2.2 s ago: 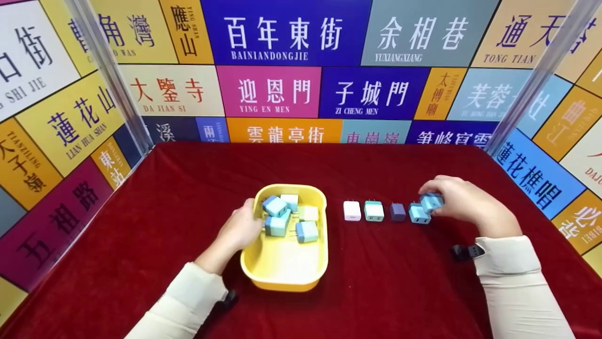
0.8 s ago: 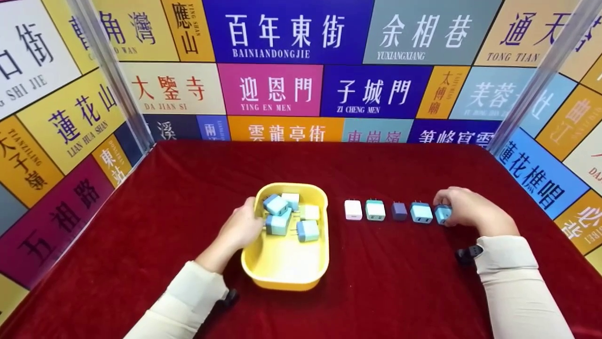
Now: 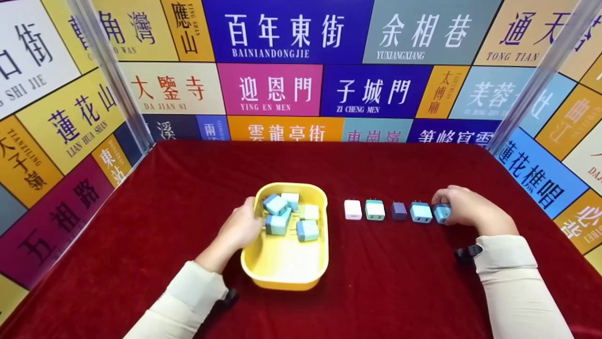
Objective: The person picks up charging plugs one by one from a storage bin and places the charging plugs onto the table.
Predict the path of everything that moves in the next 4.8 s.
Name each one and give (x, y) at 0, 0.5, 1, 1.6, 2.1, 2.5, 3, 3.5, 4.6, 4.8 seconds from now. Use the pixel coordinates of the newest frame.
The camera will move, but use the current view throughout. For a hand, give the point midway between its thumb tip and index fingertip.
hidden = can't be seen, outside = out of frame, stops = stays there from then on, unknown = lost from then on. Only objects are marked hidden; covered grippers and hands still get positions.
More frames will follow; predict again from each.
right hand: (445, 211) (445, 210) (446, 205) (437, 200) (428, 197) (417, 196) (406, 199) (386, 207) (327, 214) (318, 219)

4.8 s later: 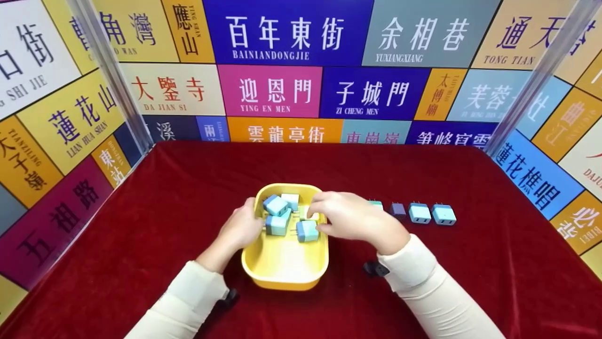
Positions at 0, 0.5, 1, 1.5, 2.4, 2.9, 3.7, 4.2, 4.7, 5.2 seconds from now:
light blue charging plug: (308, 231) (304, 233) (301, 236) (297, 242) (289, 253) (288, 257) (295, 244) (304, 233) (325, 227) (346, 224)
right hand: (318, 219) (305, 229) (309, 231) (308, 237) (296, 249) (297, 252) (297, 241) (304, 230) (325, 224) (348, 219)

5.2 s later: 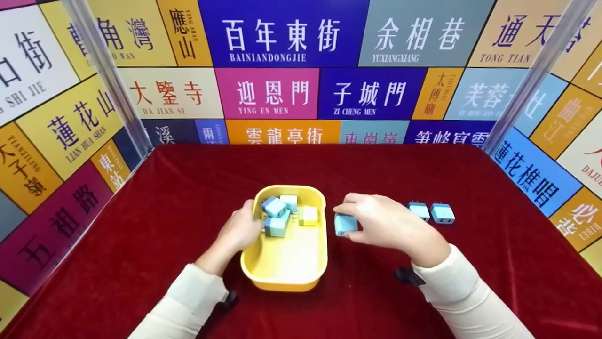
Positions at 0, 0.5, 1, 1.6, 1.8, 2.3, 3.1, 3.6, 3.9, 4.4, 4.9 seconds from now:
light blue charging plug: (345, 224) (351, 224) (353, 228) (353, 233) stops
right hand: (346, 219) (353, 218) (355, 225) (355, 230) (356, 230) (354, 231) (356, 231) stops

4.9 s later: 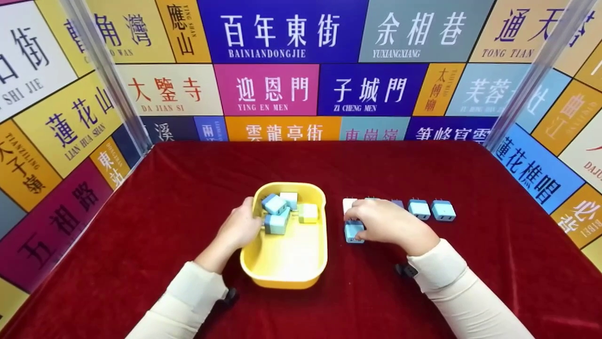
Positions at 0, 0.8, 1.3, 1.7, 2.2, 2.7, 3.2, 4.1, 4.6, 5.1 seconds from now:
light blue charging plug: (275, 224) (275, 224) (275, 224) (275, 224) (275, 224) (274, 225) (281, 234) stops
right hand: (359, 225) (357, 216) (337, 220) (311, 218) (291, 224) (283, 219) (291, 226) (301, 226) (293, 233) (296, 234)

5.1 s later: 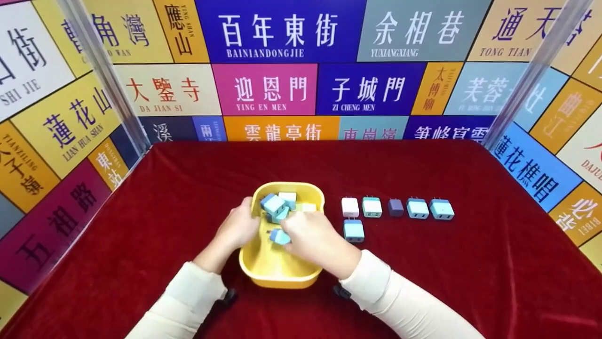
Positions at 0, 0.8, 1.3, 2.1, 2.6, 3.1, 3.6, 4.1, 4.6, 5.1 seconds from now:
light blue charging plug: (279, 236) (279, 250) (285, 247) (287, 246) (298, 227) (320, 221) (344, 220) (362, 218) (373, 216) (378, 223)
right hand: (295, 234) (281, 242) (294, 243) (295, 241) (299, 224) (320, 218) (345, 216) (364, 215) (374, 211) (381, 219)

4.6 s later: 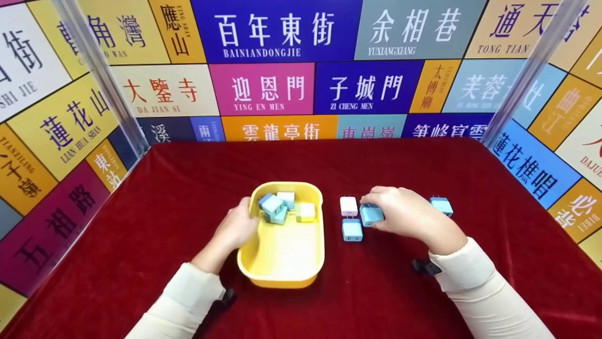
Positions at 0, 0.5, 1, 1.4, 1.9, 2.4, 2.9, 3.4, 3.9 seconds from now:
light blue charging plug: (372, 215) (376, 222) (375, 227) (374, 228) (374, 230) stops
right hand: (372, 210) (380, 218) (380, 224) (378, 225) (378, 227) (379, 228) (378, 227) (379, 226) (381, 217)

